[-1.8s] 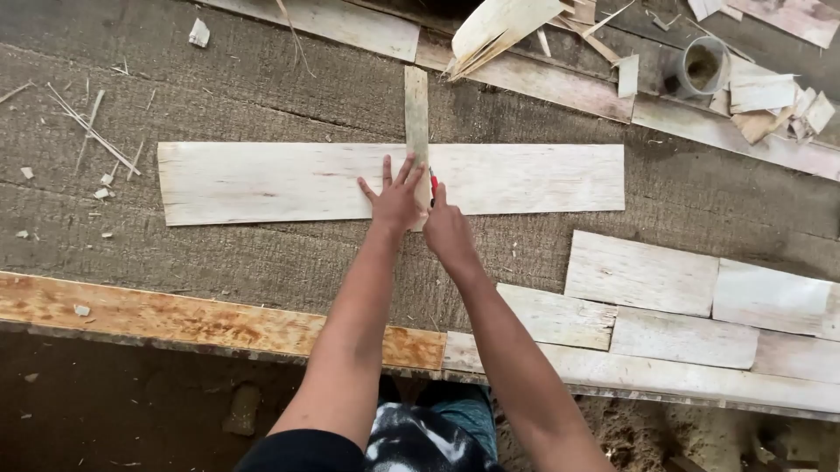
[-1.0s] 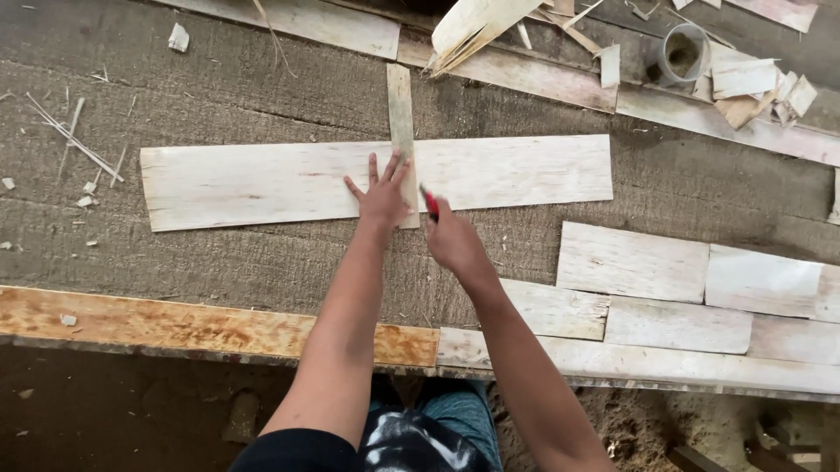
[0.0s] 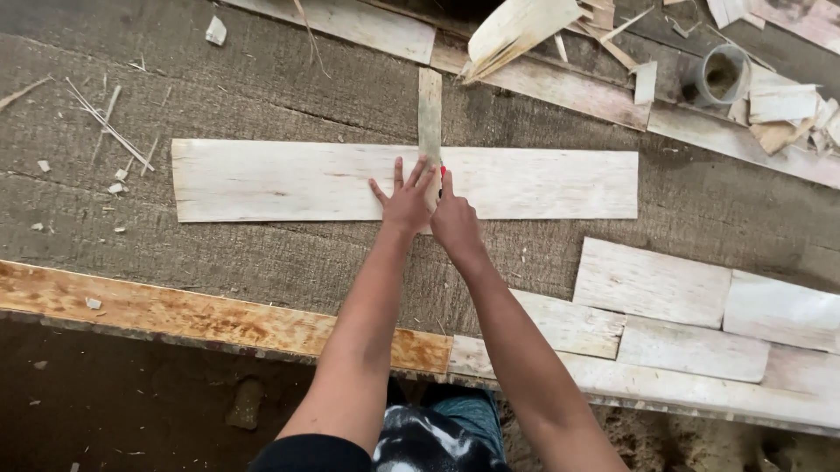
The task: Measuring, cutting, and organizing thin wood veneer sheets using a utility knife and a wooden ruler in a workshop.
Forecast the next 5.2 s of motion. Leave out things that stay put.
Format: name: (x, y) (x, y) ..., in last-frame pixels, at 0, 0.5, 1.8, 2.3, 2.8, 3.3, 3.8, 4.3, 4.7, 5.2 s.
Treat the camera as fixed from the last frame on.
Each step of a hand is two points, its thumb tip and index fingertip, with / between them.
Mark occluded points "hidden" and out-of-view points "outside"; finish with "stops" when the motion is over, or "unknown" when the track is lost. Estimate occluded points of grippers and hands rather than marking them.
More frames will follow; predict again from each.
red utility knife: (442, 180) (445, 237) (441, 182) (445, 249) (462, 204) (453, 165) (447, 162) (446, 204) (455, 224) (449, 157)
right hand: (434, 200)/(443, 176) (439, 264)/(448, 236) (431, 203)/(438, 175) (440, 276)/(444, 236) (459, 224)/(464, 220) (451, 177)/(458, 179) (441, 177)/(448, 180) (441, 219)/(448, 221) (447, 234)/(455, 241) (445, 170)/(458, 172)

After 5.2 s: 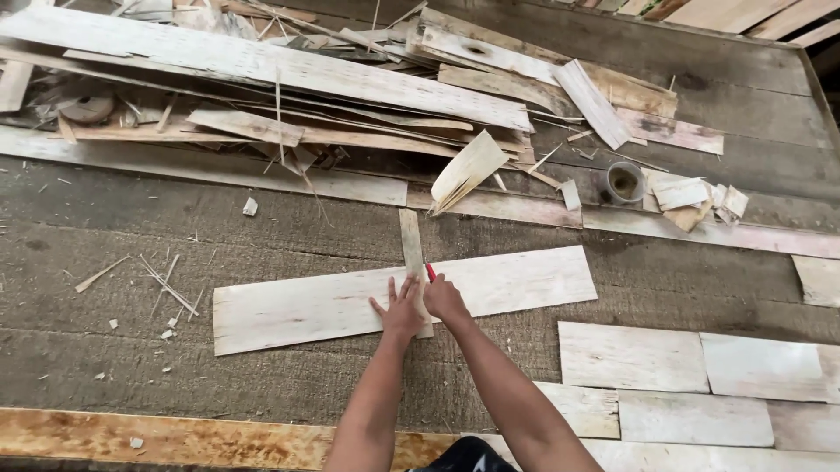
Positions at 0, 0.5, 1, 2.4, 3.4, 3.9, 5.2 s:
red utility knife: (430, 273) (430, 291) (442, 340) (432, 336) (426, 279) (427, 278) (436, 344)
right hand: (428, 283)/(440, 283) (428, 305)/(437, 307) (436, 353)/(444, 360) (422, 358)/(432, 359) (414, 292)/(427, 299) (419, 292)/(431, 295) (426, 364)/(437, 365)

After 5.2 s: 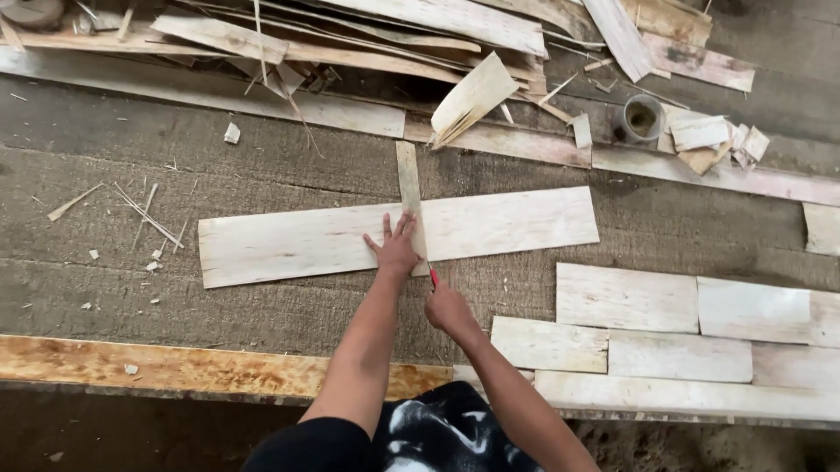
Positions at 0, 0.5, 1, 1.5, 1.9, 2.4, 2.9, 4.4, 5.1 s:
red utility knife: (433, 278) (436, 257) (464, 248) (514, 241) (515, 261) (551, 269) (548, 267) (557, 251) (601, 238)
wooden ruler: (411, 207) (415, 207) (415, 214) (482, 117) stops
long pale veneer sheet: (399, 236) (404, 235) (405, 233) (408, 232) (407, 236) (449, 250) (461, 246) (466, 219) (490, 204)
left hand: (421, 260)/(414, 218) (407, 245)/(402, 217) (396, 230)/(383, 200) (400, 225)/(388, 204) (417, 203)/(396, 209) (432, 198)/(418, 222) (453, 191)/(444, 215) (451, 240)/(435, 202) (443, 162)/(435, 190)
right hand: (423, 297)/(434, 299) (418, 272)/(431, 269) (441, 260)/(444, 262) (490, 243)/(496, 245) (502, 245)/(503, 257) (539, 249)/(535, 255) (540, 248)/(533, 255) (572, 222)/(565, 226) (616, 207)/(604, 210)

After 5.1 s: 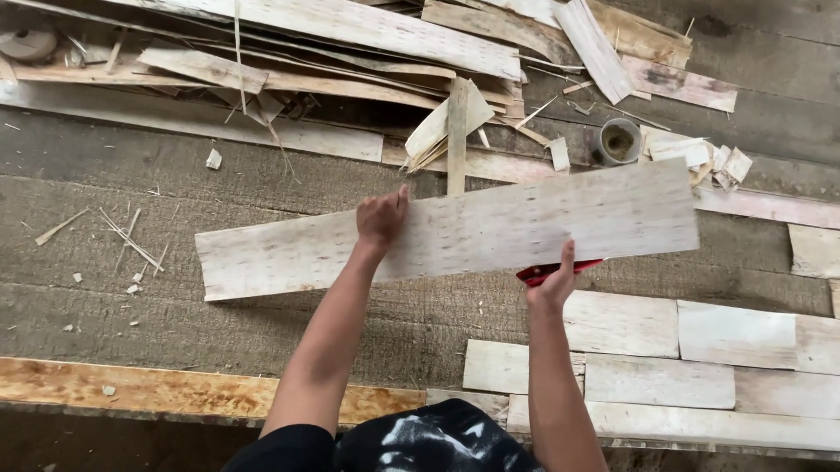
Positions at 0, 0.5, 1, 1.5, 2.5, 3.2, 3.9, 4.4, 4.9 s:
red utility knife: (558, 270) (542, 274) (535, 266) (573, 257) (542, 275) (505, 230) (464, 262) (451, 238) (441, 231)
long pale veneer sheet: (446, 236) (402, 246) (397, 243) (407, 239) (290, 267) (279, 264) stops
short pale veneer piece: hidden hidden hidden hidden (519, 233) (457, 221) (338, 263) stops
left hand: (406, 192)/(400, 218) (399, 194)/(396, 218) (400, 192)/(397, 213) (399, 194)/(394, 218) (403, 223)/(403, 232) (410, 248)/(386, 208) (342, 276)/(322, 296) (415, 271)/(414, 237) (421, 279)/(422, 238)
right hand: (569, 240)/(562, 242) (545, 243)/(540, 257) (541, 240)/(531, 249) (555, 227)/(565, 235) (539, 253)/(540, 267) (476, 226)/(486, 222) (455, 281)/(458, 272) (440, 253)/(448, 255) (433, 243)/(444, 246)

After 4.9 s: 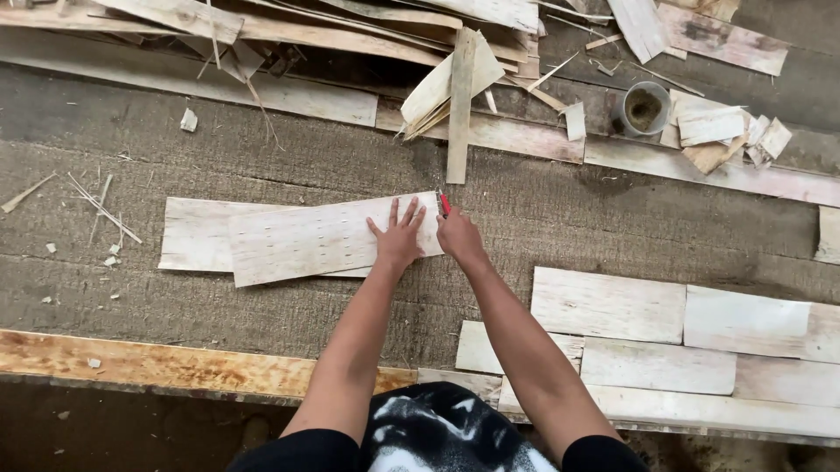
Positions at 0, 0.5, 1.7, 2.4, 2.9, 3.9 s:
red utility knife: (445, 205) (443, 208) (454, 253) (443, 216) (472, 281) (463, 298)
short pale veneer piece: (336, 239) hidden (335, 237) (335, 238) (337, 236) (347, 303)
right hand: (436, 218)/(448, 220) (434, 221)/(445, 223) (444, 272)/(454, 271) (434, 229)/(447, 231) (464, 294)/(468, 298) (448, 309)/(453, 307)

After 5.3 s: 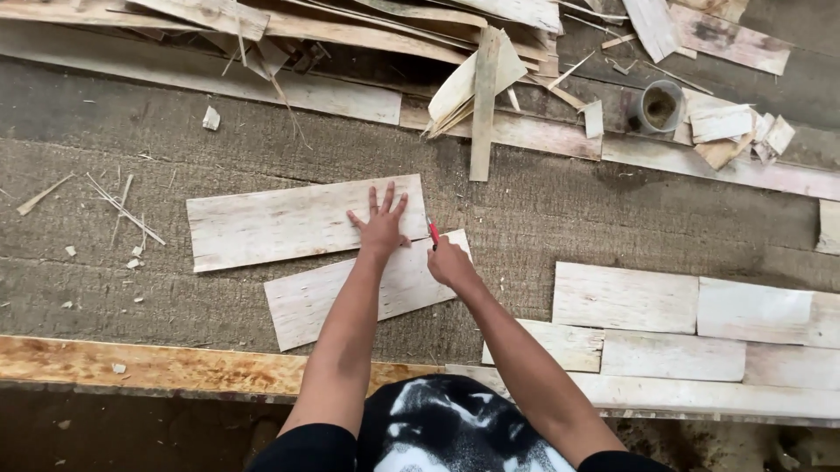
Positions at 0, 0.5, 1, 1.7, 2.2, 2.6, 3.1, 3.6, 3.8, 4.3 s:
red utility knife: (433, 233) (448, 239) (472, 244) (508, 238) (519, 164) (524, 243) (571, 337) (524, 325) (498, 303) (453, 279)
long pale veneer sheet: (307, 223) (309, 225) (339, 237) (375, 185) (373, 64) (432, 98) stops
short pale veneer piece: (367, 290) (367, 290) (367, 290) (372, 290) (369, 290) (382, 274) (413, 297) (348, 267) (327, 270) (329, 272)
left hand: (408, 246)/(406, 197) (409, 246)/(406, 205) (436, 258)/(435, 259) (403, 289)/(398, 253) (400, 267)/(402, 250) (394, 249)/(399, 235) (425, 262)/(432, 249) (398, 238)/(405, 237) (364, 248)/(358, 221) (422, 283)/(414, 249)
right hand: (429, 250)/(439, 248) (440, 254)/(445, 260) (448, 242)/(454, 241) (484, 232)/(488, 228) (496, 156)/(499, 157) (498, 228)/(498, 231) (544, 318)/(543, 314) (506, 334)/(510, 320) (486, 315)/(487, 306) (450, 299)/(458, 289)

